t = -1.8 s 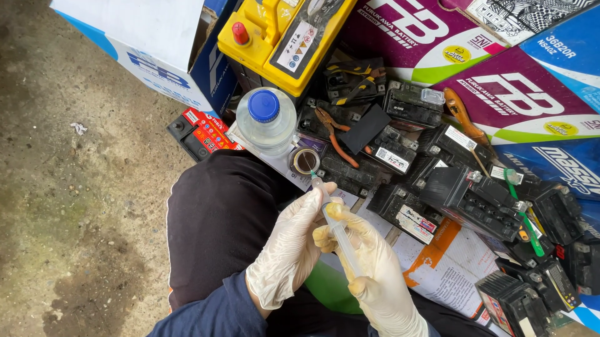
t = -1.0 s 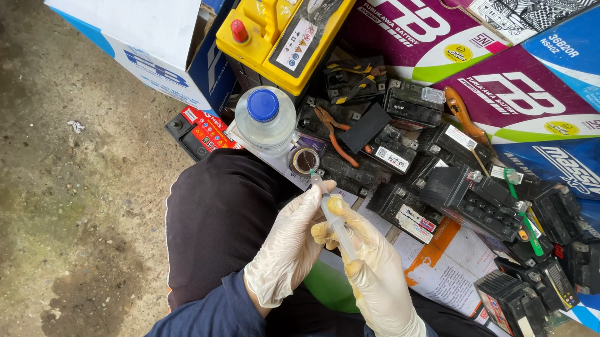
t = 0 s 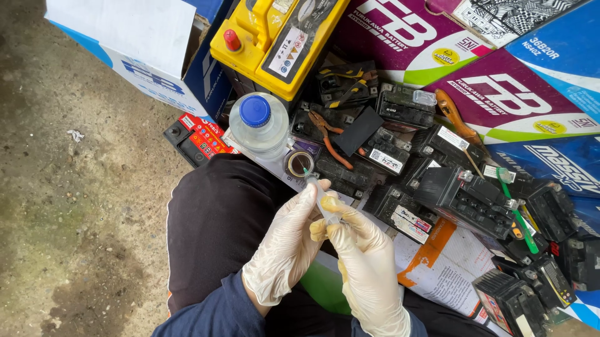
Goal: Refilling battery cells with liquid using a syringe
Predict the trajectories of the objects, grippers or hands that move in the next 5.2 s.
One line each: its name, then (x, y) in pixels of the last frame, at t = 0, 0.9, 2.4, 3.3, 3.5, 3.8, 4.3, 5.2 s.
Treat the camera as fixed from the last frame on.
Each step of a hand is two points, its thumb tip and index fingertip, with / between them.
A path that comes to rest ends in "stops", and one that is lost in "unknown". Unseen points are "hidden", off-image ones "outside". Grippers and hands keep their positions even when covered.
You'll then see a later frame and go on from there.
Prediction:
clear plastic syringe with needle: (324, 201) (452, 285) outside outside outside outside outside (590, 203)
left hand: (310, 187)/(329, 185) (449, 251)/(472, 272) (565, 159)/(558, 160) (551, 186)/(567, 182) (555, 188)/(568, 184) (559, 189)/(569, 187) (560, 190)/(570, 186) (578, 221)/(583, 215)
right hand: (334, 225)/(326, 201) (452, 306)/(459, 288) outside outside outside outside outside outside

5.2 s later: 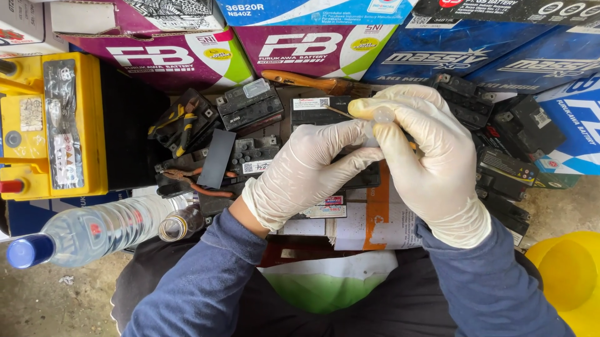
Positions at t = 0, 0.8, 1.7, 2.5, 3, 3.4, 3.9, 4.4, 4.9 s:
clear plastic syringe with needle: (372, 133) (378, 125) (381, 124) (393, 128) (394, 124) (395, 116) (400, 108) (411, 97) (404, 97)
left hand: (379, 155)/(386, 142) (384, 150)/(393, 128) (384, 148)/(397, 123) (386, 127)/(408, 106) (393, 125)/(405, 117) (392, 123)/(413, 113) (391, 124)/(417, 110) (391, 120)/(421, 117) (387, 114)/(418, 115)
right hand: (382, 113)/(362, 104) (394, 94)/(376, 89) (400, 91)/(385, 83) (401, 100)/(376, 99) (409, 96)/(390, 89) (419, 85)/(395, 81) (423, 71)/(393, 70) (453, 29)/(417, 30) (437, 28)/(417, 32)

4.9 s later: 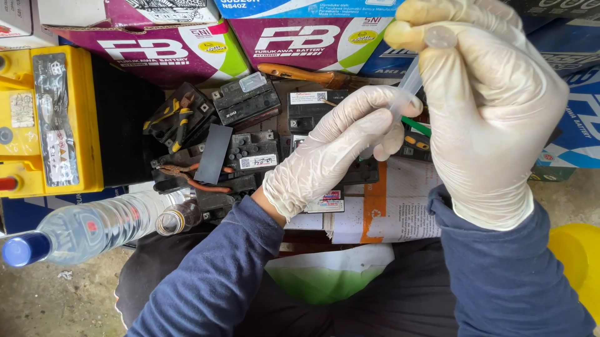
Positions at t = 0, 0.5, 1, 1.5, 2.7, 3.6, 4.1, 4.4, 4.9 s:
clear plastic syringe with needle: (403, 96) (420, 89) outside (209, 294) (188, 264) (210, 276) (457, 174) (426, 154) (409, 152)
left hand: (385, 114)/(416, 114) (389, 126)/(424, 120) outside/(368, 323) (178, 310)/(177, 294) (168, 257)/(193, 242) (191, 257)/(226, 247) (349, 212)/(361, 227) (325, 116)/(335, 110) (342, 114)/(349, 107)
right hand: (437, 27)/(416, 30) (511, 115)/(531, 28) outside/(342, 238) outside/(230, 293) (204, 291)/(199, 267) (227, 302)/(205, 293) (518, 169)/(501, 147) (462, 150)/(451, 130) (432, 143)/(423, 124)

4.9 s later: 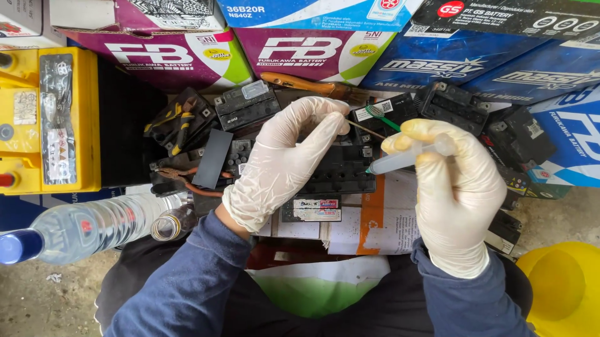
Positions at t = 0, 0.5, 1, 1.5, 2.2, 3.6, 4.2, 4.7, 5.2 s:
clear plastic syringe with needle: (403, 158) (379, 158) (371, 155) (360, 154) (366, 142) (369, 132) stops
left hand: (338, 119)/(346, 113) (350, 130)/(354, 122) (350, 131)/(354, 121) (342, 134)/(351, 121) (369, 164)/(377, 149) (372, 159)/(378, 146) (371, 158)/(379, 146) (370, 159)/(378, 144) (373, 155)/(382, 150)
right hand: (425, 150)/(417, 131) (391, 151)/(391, 131) (376, 143)/(372, 130) (363, 138)/(349, 124) (374, 131)/(355, 112) (381, 100)/(361, 107) (380, 96)/(359, 108) (379, 97)/(359, 107) (377, 106)/(358, 113)

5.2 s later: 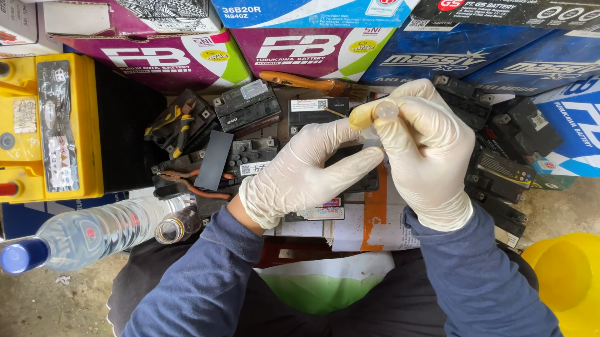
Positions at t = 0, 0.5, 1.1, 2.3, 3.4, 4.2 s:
clear plastic syringe with needle: (373, 136) (380, 143) (383, 137) (386, 130) (404, 118) (397, 122)
left hand: (378, 155)/(387, 150) (375, 136)/(399, 110) (381, 130)/(409, 120) (379, 128)/(385, 159) (378, 131)/(414, 139) (377, 129)/(406, 145)
right hand: (381, 106)/(362, 113) (392, 116)/(367, 109) (394, 119)/(363, 94) (409, 100)/(376, 102) (433, 67)/(394, 72) (419, 78)/(383, 82)

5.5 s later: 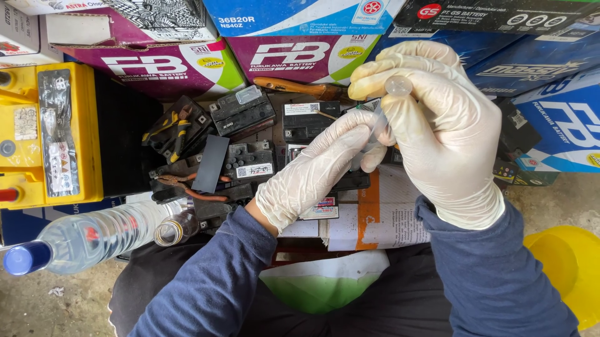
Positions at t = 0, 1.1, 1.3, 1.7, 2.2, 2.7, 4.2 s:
clear plastic syringe with needle: (378, 125) (299, 320) outside (168, 333) (193, 301) (192, 287) (173, 277)
left hand: (362, 131)/(388, 144) outside outside (175, 292)/(198, 258) (176, 271)/(205, 250) (179, 264)/(200, 247) (161, 264)/(191, 248)
right hand: (395, 83)/(364, 84) (318, 273)/(273, 259) outside/(190, 308) outside/(187, 297) outside/(183, 280) outside/(191, 267) (159, 321)/(176, 277)

